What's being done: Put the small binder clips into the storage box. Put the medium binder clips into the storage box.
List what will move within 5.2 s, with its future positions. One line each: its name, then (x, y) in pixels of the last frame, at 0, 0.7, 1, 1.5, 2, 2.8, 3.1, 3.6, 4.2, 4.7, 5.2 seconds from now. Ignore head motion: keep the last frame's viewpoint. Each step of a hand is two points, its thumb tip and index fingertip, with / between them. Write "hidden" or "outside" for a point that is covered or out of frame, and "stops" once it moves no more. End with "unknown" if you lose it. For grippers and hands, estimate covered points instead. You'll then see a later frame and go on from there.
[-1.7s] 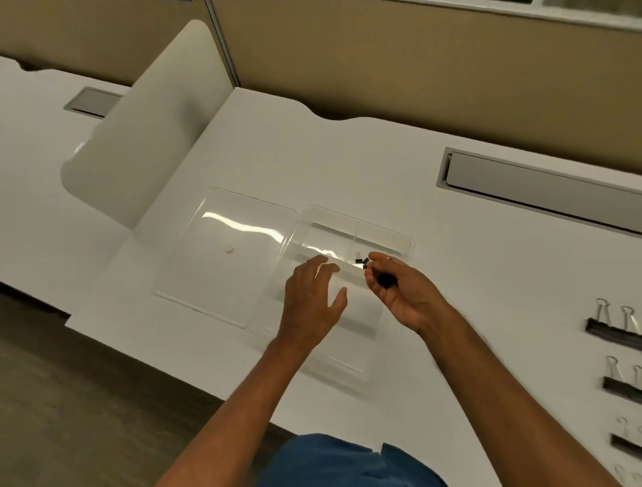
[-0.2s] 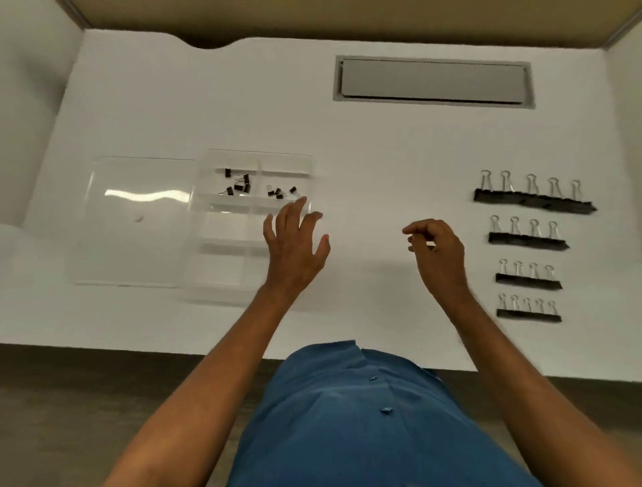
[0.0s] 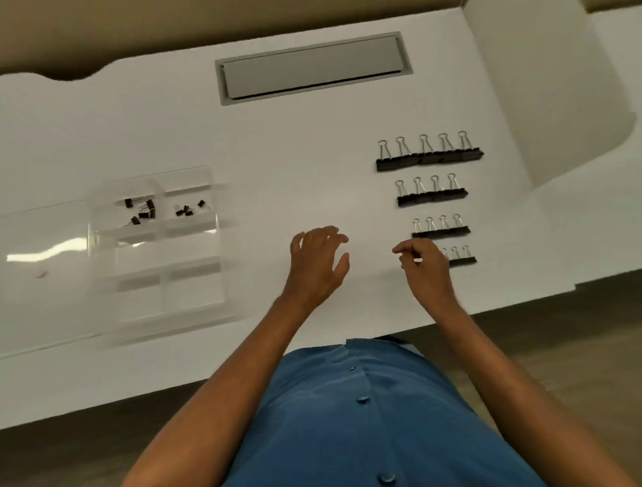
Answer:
bunch of small black binder clips: (458, 260) (429, 267) (432, 268) (426, 267) (409, 270) (342, 255) (275, 243) (202, 237) (190, 246) (199, 240) (199, 240)
left hand: (351, 258)/(350, 242) (436, 276)/(438, 259) (435, 272)/(438, 263) (419, 272)/(421, 261) (403, 274)/(406, 263) (338, 254)/(344, 238) (267, 245)/(272, 228) (185, 276)/(167, 259) (184, 284)/(167, 264) (240, 253)/(233, 234) (413, 251)/(412, 235)
right hand: (413, 256)/(401, 252) (461, 273)/(453, 252) (461, 269)/(455, 255) (461, 266)/(460, 257) (438, 272)/(433, 266) (336, 242)/(328, 243) (260, 233)/(252, 236) (174, 233)/(176, 233) (190, 250)/(177, 249) (296, 222)/(282, 225) (452, 243)/(446, 233)

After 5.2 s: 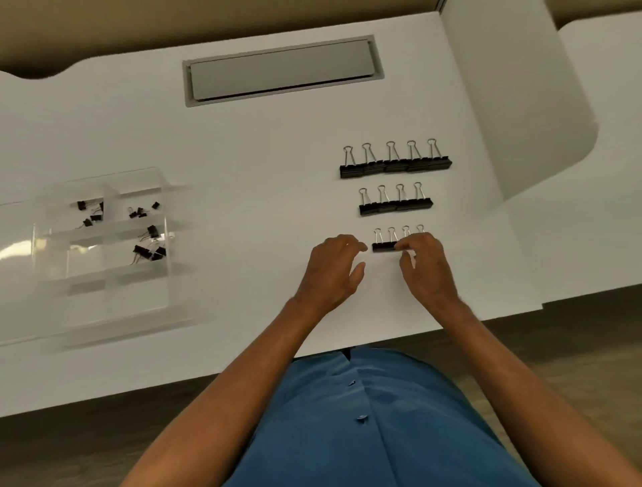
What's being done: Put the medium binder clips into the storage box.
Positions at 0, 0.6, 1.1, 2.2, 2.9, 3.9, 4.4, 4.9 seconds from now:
bunch of medium black binder clips: (395, 243) (404, 243) (411, 242) (342, 250) (172, 226) (82, 266) (89, 260) (89, 260)
left hand: (364, 263)/(366, 246) (379, 250)/(382, 243) (399, 249)/(400, 241) (336, 252)/(342, 244) (132, 246)/(124, 229) (104, 279)/(73, 270) (133, 259)/(113, 242) (333, 230)/(333, 215)
right hand: (410, 255)/(404, 245) (423, 243)/(418, 231) (418, 246)/(415, 239) (343, 244)/(332, 243) (147, 217)/(148, 217) (85, 262)/(64, 256) (179, 215)/(164, 217) (385, 223)/(376, 217)

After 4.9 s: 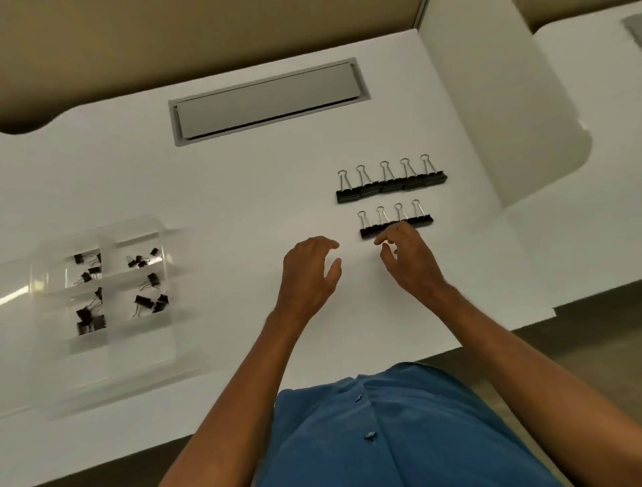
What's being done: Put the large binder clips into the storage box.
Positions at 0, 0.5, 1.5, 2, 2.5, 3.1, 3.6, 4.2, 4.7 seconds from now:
bunch of large black binder clips: (396, 224) (391, 228) (395, 228) (394, 240) (286, 264) (156, 313) (152, 346) (154, 340) (154, 340)
left hand: (337, 261)/(336, 245) (370, 238)/(375, 226) (384, 233)/(389, 224) (392, 243)/(388, 233) (279, 271)/(280, 256) (145, 331)/(115, 305) (127, 359)/(101, 333) (132, 356)/(107, 330) (261, 272)/(251, 248)
right hand: (388, 247)/(379, 242) (435, 232)/(422, 217) (410, 228)/(410, 219) (403, 234)/(401, 238) (268, 259)/(261, 259) (125, 313)/(120, 312) (136, 358)/(131, 352) (137, 347)/(125, 344) (319, 252)/(306, 251)

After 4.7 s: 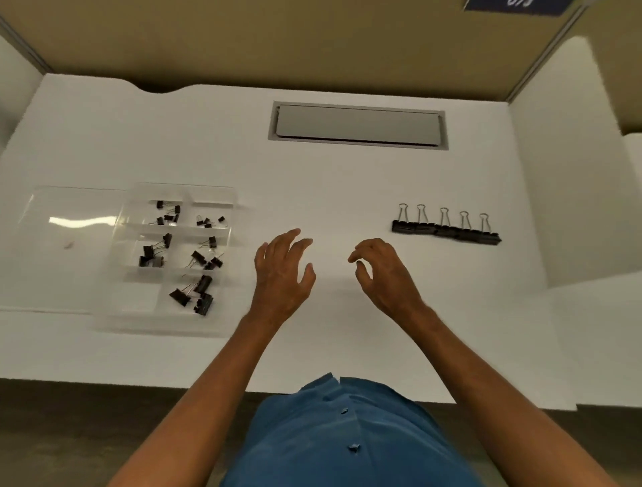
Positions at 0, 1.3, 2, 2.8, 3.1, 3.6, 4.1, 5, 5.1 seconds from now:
bunch of extra-large black binder clips: (444, 230) (439, 233) (444, 233) (429, 233) (422, 241) (314, 261) (164, 279) (147, 295) (149, 298)
left hand: (312, 266)/(311, 243) (405, 233)/(403, 224) (431, 232)/(430, 225) (418, 232)/(418, 228) (405, 242)/(410, 238) (291, 276)/(289, 263) (128, 294)/(121, 284) (111, 302)/(104, 285) (102, 299)/(98, 282)
right hand: (368, 266)/(358, 262) (500, 246)/(491, 232) (484, 239)/(476, 230) (460, 239)/(454, 232) (443, 246)/(441, 239) (318, 268)/(318, 267) (166, 286)/(158, 271) (147, 294)/(127, 288) (150, 298)/(127, 293)

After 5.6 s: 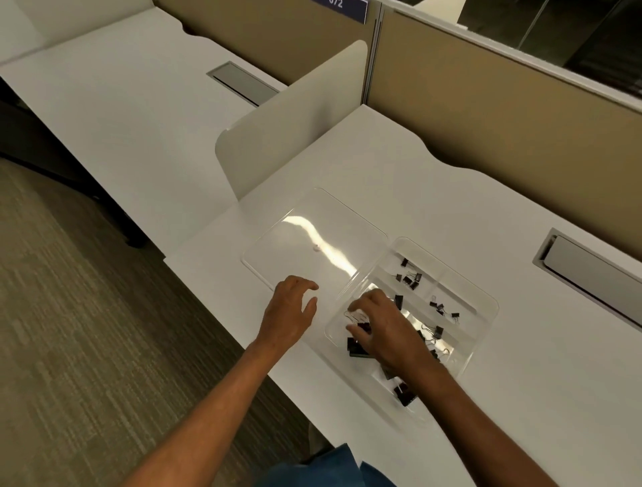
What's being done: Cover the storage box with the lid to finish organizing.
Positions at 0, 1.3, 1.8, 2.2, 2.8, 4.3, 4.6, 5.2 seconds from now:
clear plastic lid: (316, 248) (318, 206) (423, 199) (432, 289) (405, 316) (410, 323) stops
left hand: (313, 295)/(314, 283) (287, 180)/(264, 179) (339, 151)/(359, 163) (382, 285)/(379, 261) (357, 291)/(363, 275) (412, 300)/(400, 261) (428, 288)/(426, 247) (434, 281)/(431, 244)
right hand: (346, 321)/(348, 302) (362, 210)/(382, 219) (538, 235)/(529, 232) (498, 352)/(520, 336) (453, 366)/(475, 353) (443, 293)/(472, 286) (442, 294)/(473, 284) (402, 343)/(445, 328)

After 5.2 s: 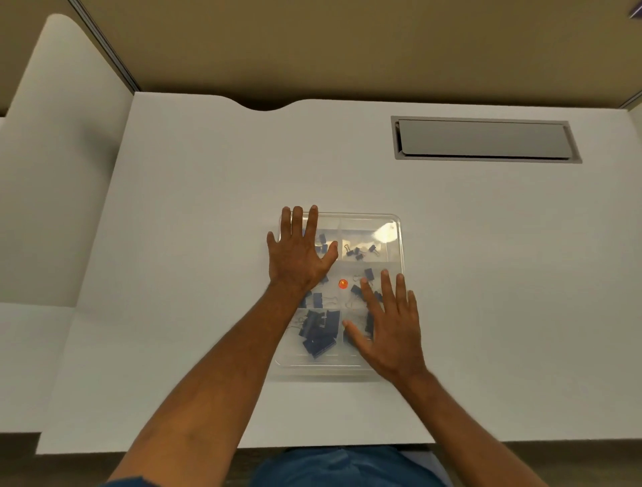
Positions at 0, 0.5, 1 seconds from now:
left hand: (335, 243)/(309, 208) (325, 301)/(302, 266) (322, 316)/(299, 279)

